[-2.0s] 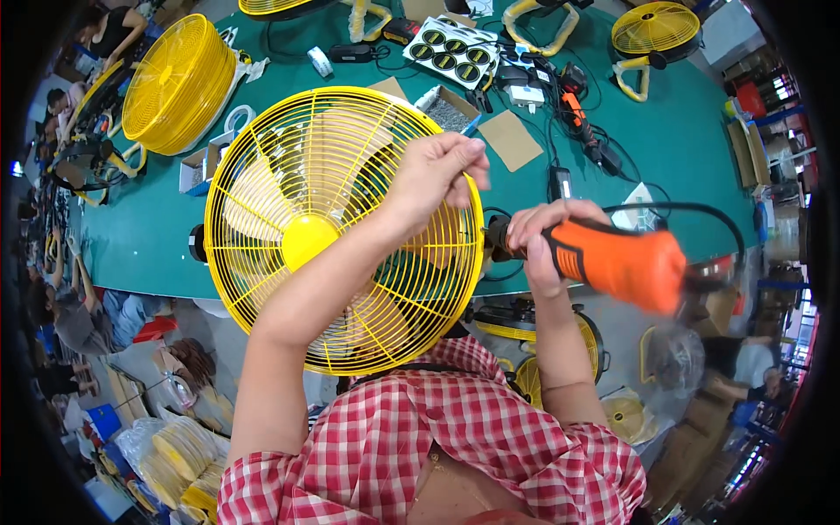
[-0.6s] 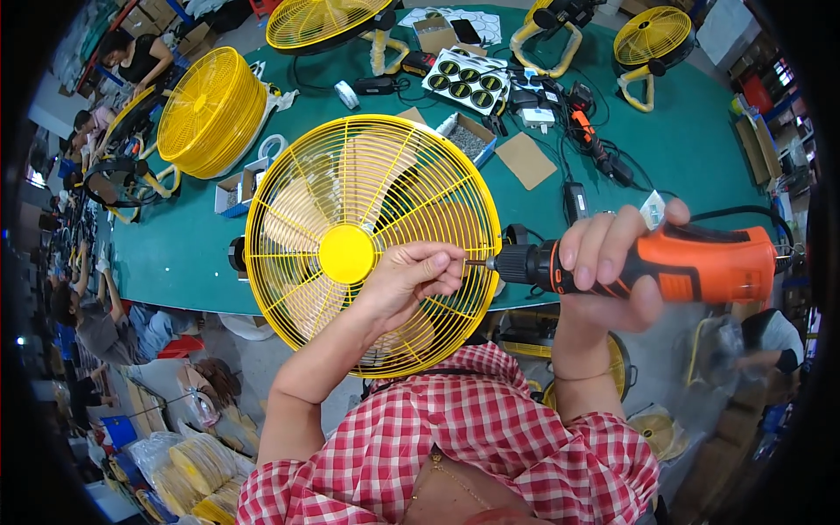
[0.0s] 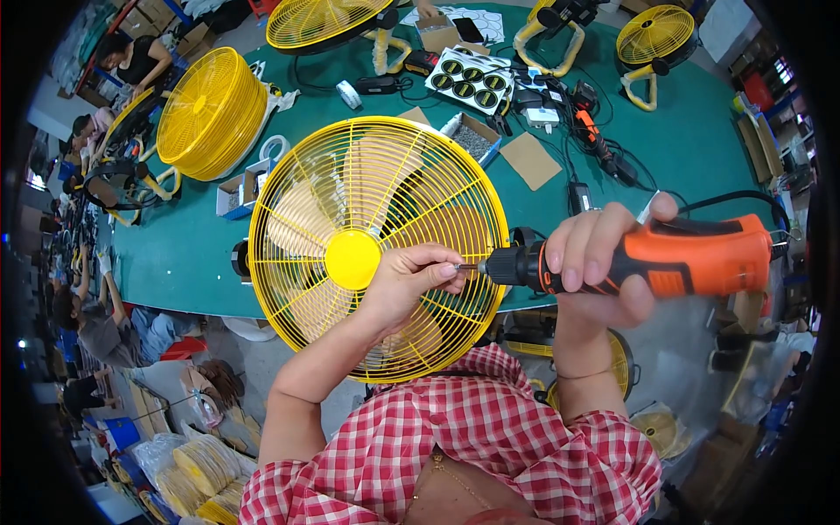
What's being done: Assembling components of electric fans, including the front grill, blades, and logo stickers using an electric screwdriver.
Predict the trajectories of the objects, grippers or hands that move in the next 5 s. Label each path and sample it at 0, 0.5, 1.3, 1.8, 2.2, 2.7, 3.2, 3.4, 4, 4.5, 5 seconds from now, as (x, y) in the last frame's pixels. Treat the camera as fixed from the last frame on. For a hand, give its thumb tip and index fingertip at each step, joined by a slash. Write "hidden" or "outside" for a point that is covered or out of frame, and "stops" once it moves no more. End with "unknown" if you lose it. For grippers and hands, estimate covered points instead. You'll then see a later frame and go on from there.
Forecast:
yellow electric fan: (377, 251) (377, 251) (377, 251) (377, 251) (377, 256) (378, 256) (409, 243) (398, 252) (409, 248) (395, 253) (395, 253)
orange electric screwdriver: (639, 261) (613, 139) (496, 72) (479, 109) (561, 136) (532, 166) hidden hidden hidden hidden hidden
sheet of round logo stickers: hidden hidden hidden hidden hidden hidden (293, 200) (293, 200) (321, 188) (247, 190) (189, 219)
round black logo sticker: hidden hidden hidden hidden hidden hidden hidden (311, 219) (342, 211) (274, 183) (243, 216)
small screw: (462, 266) (464, 156) hidden hidden hidden hidden hidden hidden hidden hidden hidden
left hand: (452, 266)/(461, 261) (441, 158)/(462, 152) (440, 126)/(435, 137) (435, 125)/(424, 127) (295, 198)/(289, 175) (289, 324)/(277, 313) (302, 321)/(300, 316) (274, 257)/(273, 254) (333, 211)/(310, 209) (251, 196)/(245, 184) (228, 242)/(218, 231)
right hand: (634, 285)/(662, 185) (577, 127)/(600, 70) (438, 109)/(446, 64) (436, 129)/(435, 95) (544, 163)/(560, 150) (469, 164)/(472, 147) (465, 198)/(467, 153) (401, 302)/(387, 261) (397, 327)/(392, 288) (347, 285)/(333, 265) (247, 240)/(244, 224)

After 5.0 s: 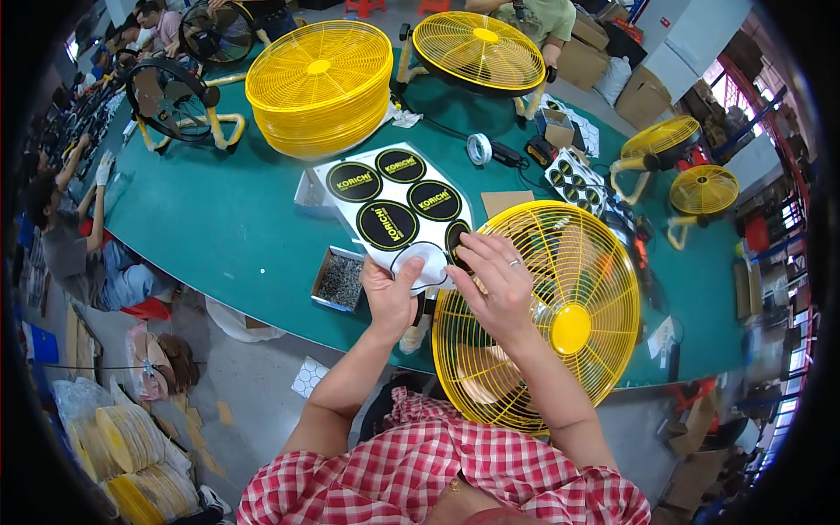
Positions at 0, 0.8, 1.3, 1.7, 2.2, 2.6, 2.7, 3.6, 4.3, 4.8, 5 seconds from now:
sheet of round logo stickers: (395, 210) (435, 196) (410, 204) (419, 215) stops
round black logo sticker: (458, 240) (475, 255) (544, 234) (582, 293) (533, 356) (535, 363) (531, 366) (549, 366) (548, 329) stops
left hand: (418, 258)/(399, 238) (430, 257)/(420, 229) (402, 215)/(397, 204) (390, 227)/(376, 216) (513, 357)/(516, 348) (526, 367)/(526, 356) (522, 366)/(522, 357) (535, 355)/(531, 345) (532, 330)/(526, 328) stops
right hand: (456, 267)/(465, 251) (468, 268)/(471, 257) (573, 244)/(562, 243) (607, 305)/(600, 307) (532, 385)/(548, 370) (541, 388)/(551, 377) (534, 391)/(540, 381) (566, 371)/(561, 370) (566, 331)/(561, 335) stops

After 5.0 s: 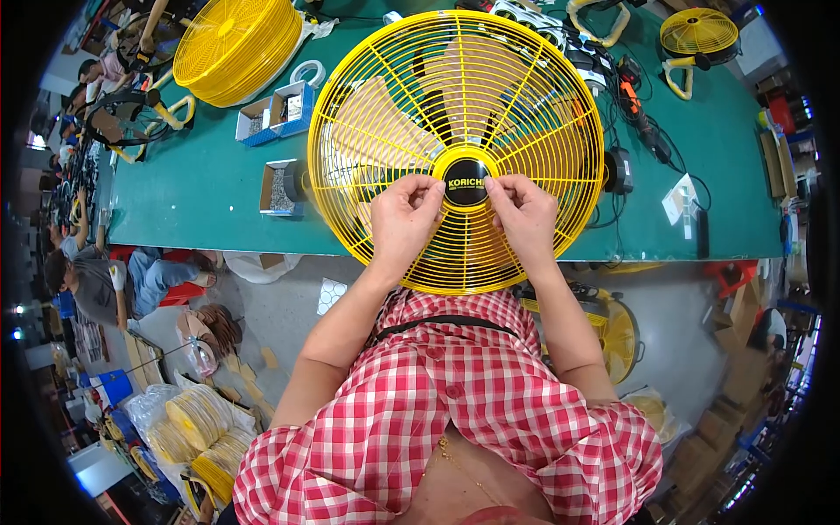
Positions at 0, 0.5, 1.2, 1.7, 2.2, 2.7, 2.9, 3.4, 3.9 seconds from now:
yellow electric fan: (455, 154) (455, 154) (460, 139) (453, 142) (456, 168) (463, 145) (462, 140) (460, 147) (470, 183)
round black logo sticker: (466, 182) (466, 177) (468, 202) (463, 192) (454, 163) (459, 212) (457, 211) (450, 220) hidden
left hand: (441, 187)/(440, 187) (414, 181)/(390, 166) (476, 266)/(462, 265) (377, 58)/(353, 42) (392, 43)/(380, 73) (360, 104)/(335, 74) (346, 139)/(321, 84) (447, 30)/(434, 14) (462, 44)/(442, 24)
right hand: (490, 182)/(491, 188) (519, 160)/(540, 184) (598, 134)/(613, 117) (583, 101)/(590, 74) (551, 80)/(553, 88) (576, 154)/(603, 119) (593, 181)/(615, 138) (440, 63)/(433, 67) (373, 146)/(375, 155)

